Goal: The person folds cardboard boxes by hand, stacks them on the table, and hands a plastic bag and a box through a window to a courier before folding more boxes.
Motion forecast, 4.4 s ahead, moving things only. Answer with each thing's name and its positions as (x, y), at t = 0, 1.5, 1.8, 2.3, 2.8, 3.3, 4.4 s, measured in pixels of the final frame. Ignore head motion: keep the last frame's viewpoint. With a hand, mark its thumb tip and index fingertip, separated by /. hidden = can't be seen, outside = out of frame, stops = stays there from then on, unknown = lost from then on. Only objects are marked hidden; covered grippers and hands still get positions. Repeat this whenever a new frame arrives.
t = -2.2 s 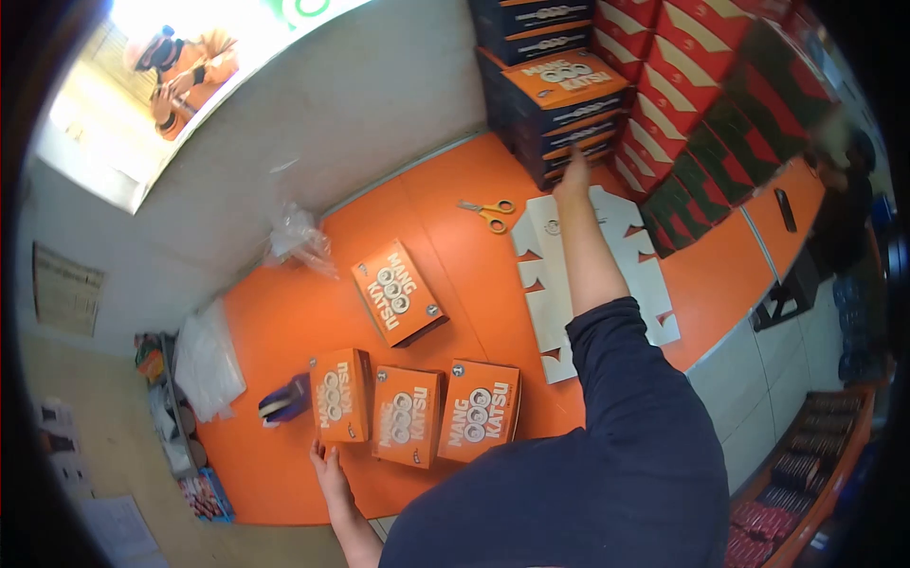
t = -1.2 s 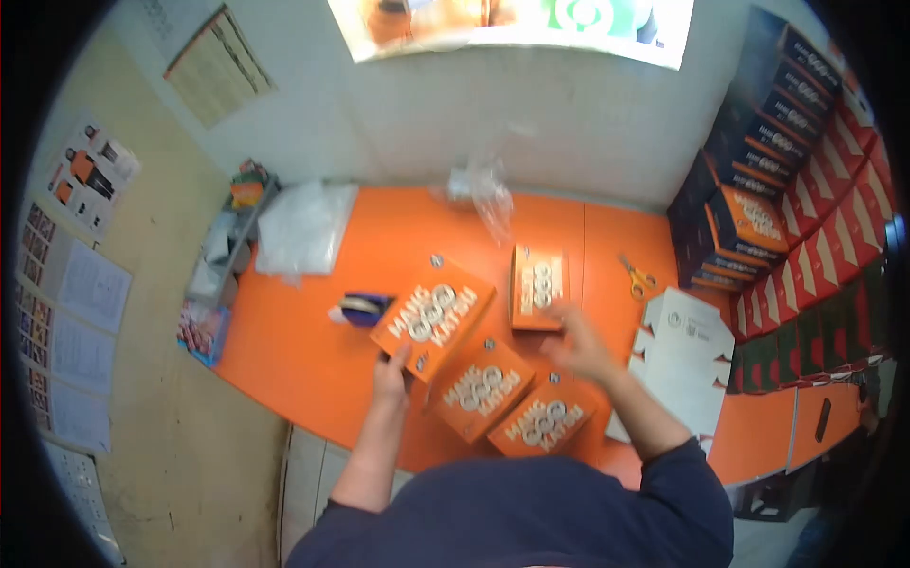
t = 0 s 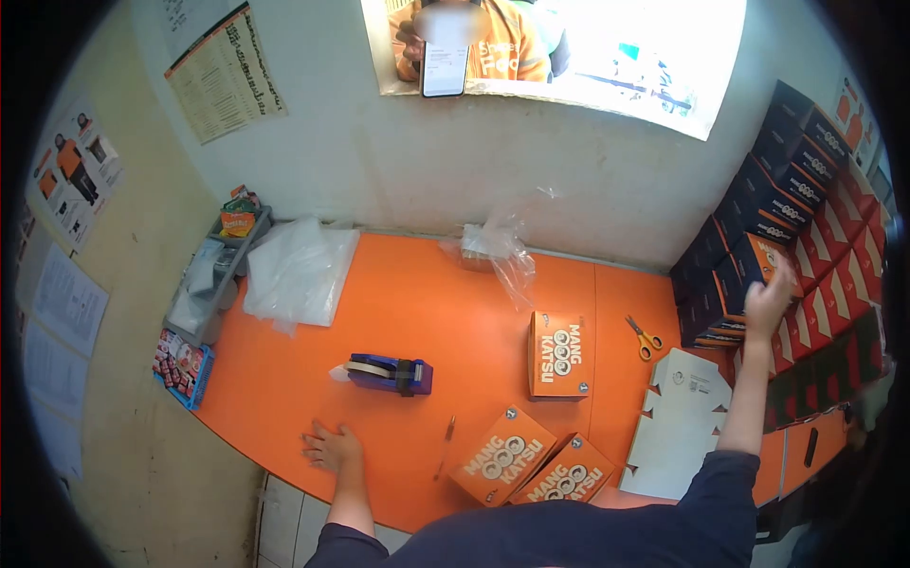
clear plastic bag with a packed box: (493, 247) (471, 330) (463, 363) (465, 366) (490, 331) (547, 57) hidden
right hand: (760, 283)/(766, 253) (482, 345)/(471, 334) (482, 381)/(475, 378) (484, 385)/(479, 381) (491, 316)/(477, 304) (560, 31)/(577, 10) (542, 367)/(568, 318)

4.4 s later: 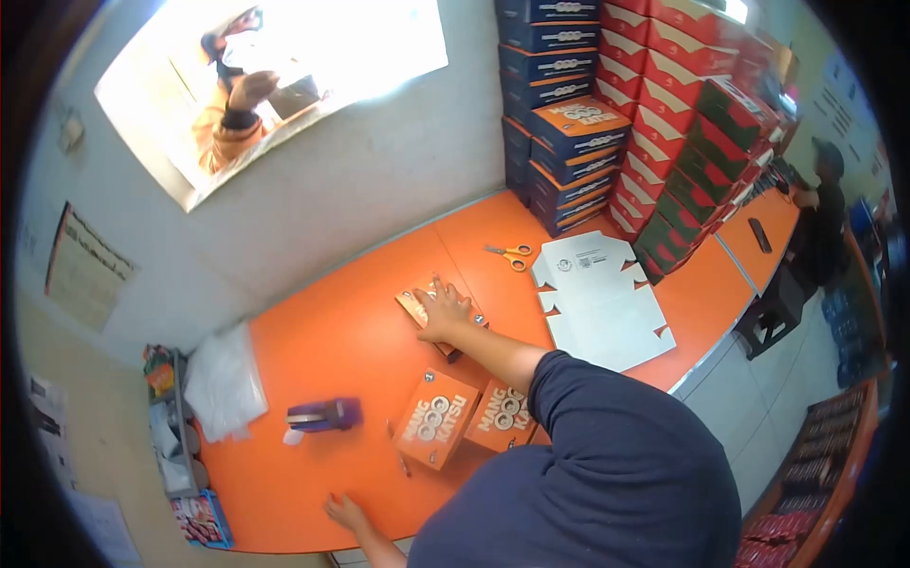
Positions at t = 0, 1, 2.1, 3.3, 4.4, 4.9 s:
orange and navy Mang Katsu box: (442, 317) (574, 102) hidden (583, 113) stops
orange and navy Mang Katsu box: (435, 417) (434, 409) (585, 86) stops
orange and navy Mang Katsu box: (503, 413) (503, 413) (503, 413) (584, 46) stops
foldable Mang Katsu cardboard box: (600, 301) (600, 301) (600, 301) (600, 301) (581, 341) (618, 330)
pile of flat white box blanks: (600, 304) (600, 304) (600, 304) (600, 304) (580, 345) (553, 331)
left hand: (344, 495)/(327, 495) (456, 450)/(409, 404) (511, 390)/(464, 346) (452, 394)/(431, 347) (507, 458)/(507, 438) (607, 353)/(605, 344)
right hand: (424, 336)/(419, 285) (604, 110)/(589, 93) (614, 127)/(617, 84) (606, 63)/(601, 21) (582, 408)/(583, 395) (630, 360)/(628, 351)

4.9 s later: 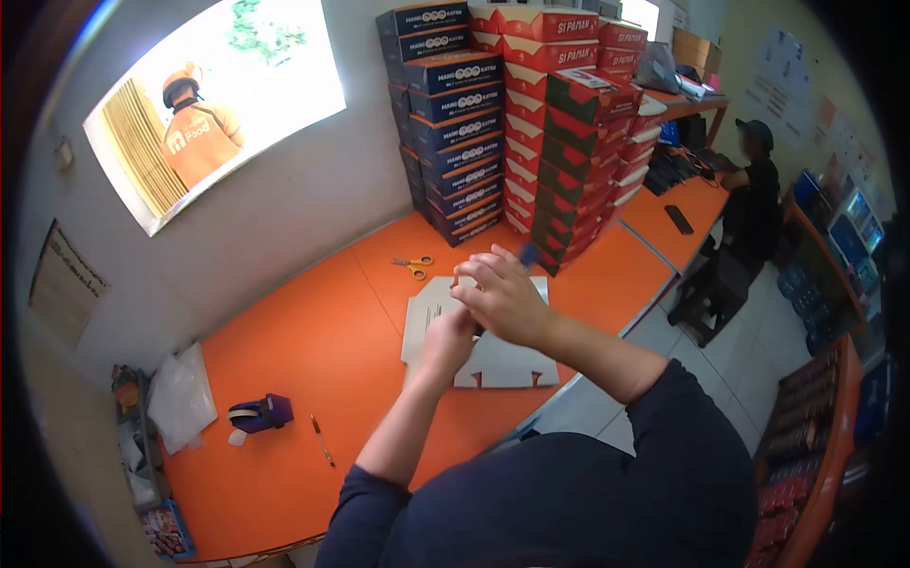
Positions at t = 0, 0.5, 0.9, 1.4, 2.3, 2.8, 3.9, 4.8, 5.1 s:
foldable Mang Katsu cardboard box: (483, 302) (621, 265) (646, 246) (611, 262) (578, 298) (542, 341) (554, 345) (407, 443) (446, 449)
left hand: (472, 322)/(473, 317) (502, 288)/(499, 267) (572, 268)/(558, 250) (563, 287)/(542, 264) (542, 316)/(527, 303) (572, 353)/(558, 339) (530, 331)/(523, 337) (459, 411)/(453, 409) (467, 459)/(443, 427)
right hand: (470, 314)/(463, 305) (567, 288)/(592, 265) (600, 269)/(604, 257) (581, 257)/(582, 242) (568, 293)/(551, 277) (534, 350)/(515, 298) (555, 350)/(548, 316) (446, 370)/(435, 372) (471, 444)/(438, 428)

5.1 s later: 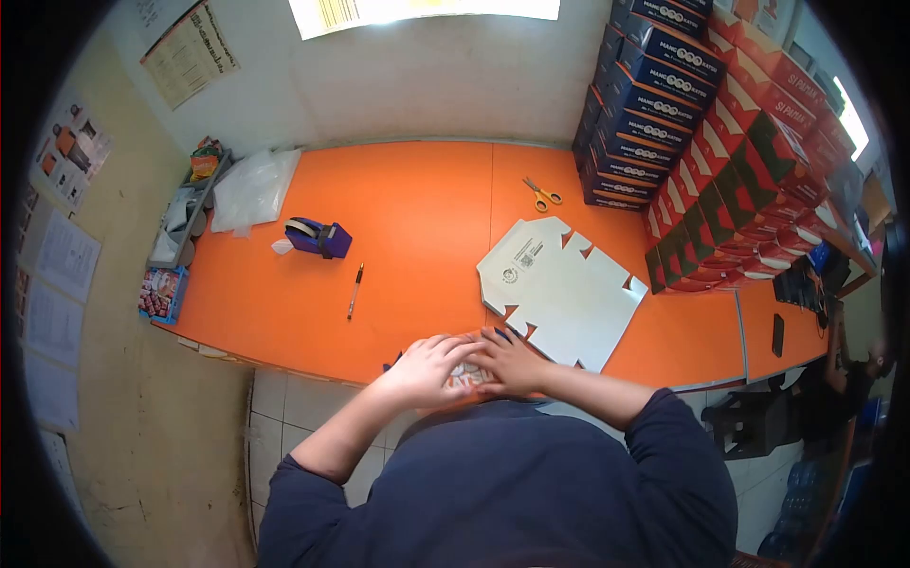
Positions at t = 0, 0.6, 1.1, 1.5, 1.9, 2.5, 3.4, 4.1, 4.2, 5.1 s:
foldable Mang Katsu cardboard box: (458, 372) (448, 359) (459, 351) (448, 345) (450, 338) (457, 339) (401, 263) (386, 279) (387, 276) (448, 348)
left hand: (468, 395)/(470, 351) (444, 389)/(448, 362) (440, 382)/(415, 339) (476, 382)/(427, 321) (476, 387)/(425, 300) (467, 403)/(436, 302) (377, 311)/(451, 285) (432, 347)/(438, 299) (428, 343)/(442, 298) (407, 350)/(395, 331)
right hand: (480, 384)/(465, 349) (486, 381)/(463, 362) (495, 331)/(493, 321) (464, 360)/(446, 310) (502, 361)/(461, 323) (492, 388)/(462, 344) (468, 328)/(442, 310) (457, 357)/(429, 280) (448, 358)/(430, 274) (479, 376)/(452, 369)

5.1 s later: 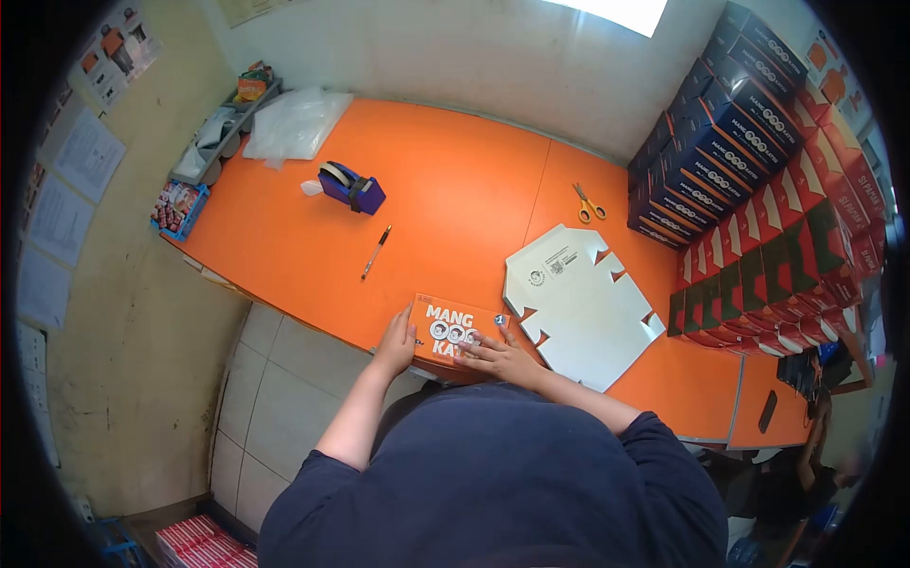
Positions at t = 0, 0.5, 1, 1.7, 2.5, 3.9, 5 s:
foldable Mang Katsu cardboard box: (456, 335) (460, 321) (742, 104) (784, 89) stops
foldable Mang Katsu cardboard box: (583, 304) (583, 304) (583, 304) (583, 304) (541, 301) (433, 236) (435, 298)
left hand: (414, 327)/(408, 303) (424, 353)/(422, 284) (403, 306)/(363, 254) (409, 356)/(390, 323) (553, 337)/(570, 297) (523, 282)/(507, 245) (455, 282)/(470, 273)
right hand: (480, 372)/(456, 358) (492, 351)/(468, 339) (729, 142)/(754, 117) (626, 220)/(621, 202) (577, 342)/(568, 339) (525, 251)/(527, 233) (517, 280)/(508, 267)

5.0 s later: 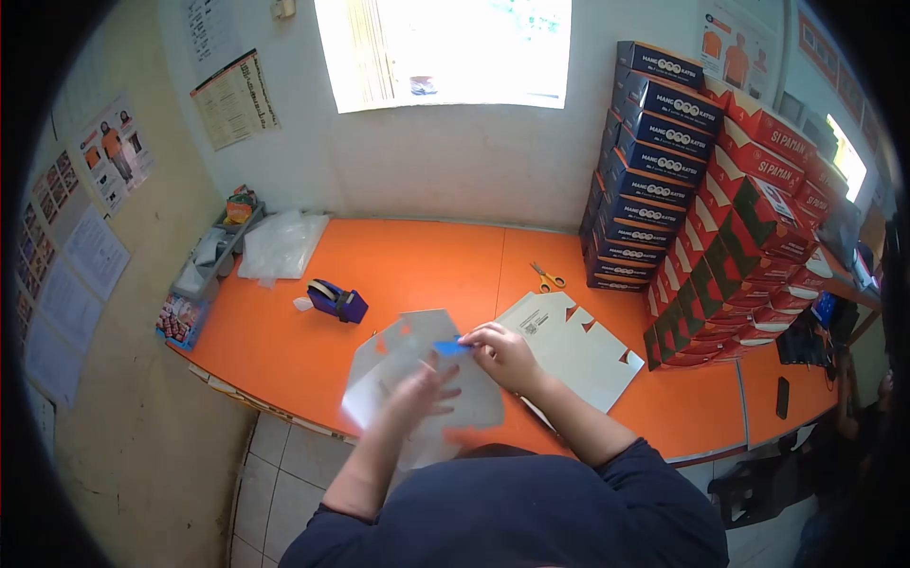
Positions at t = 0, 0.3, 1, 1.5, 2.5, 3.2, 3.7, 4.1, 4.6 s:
foldable Mang Katsu cardboard box: (419, 383) (388, 365) (372, 384) (384, 356) (459, 396) (462, 410) (465, 411) (466, 397) (461, 377)
left hand: (425, 361)/(442, 355) (381, 348)/(417, 333) (439, 354)/(443, 339) (470, 368)/(457, 354) (510, 423)/(508, 406) (456, 438)/(458, 402) (444, 427)/(419, 393) (475, 437)/(459, 378) (453, 425)/(451, 353)
right hand: (474, 349)/(465, 341) (468, 383)/(462, 380) (471, 377)/(477, 373) (451, 355)/(458, 342) (466, 353)/(463, 345) (497, 436)/(476, 409) (492, 408)/(498, 379) (480, 390)/(472, 381) (517, 360)/(496, 354)

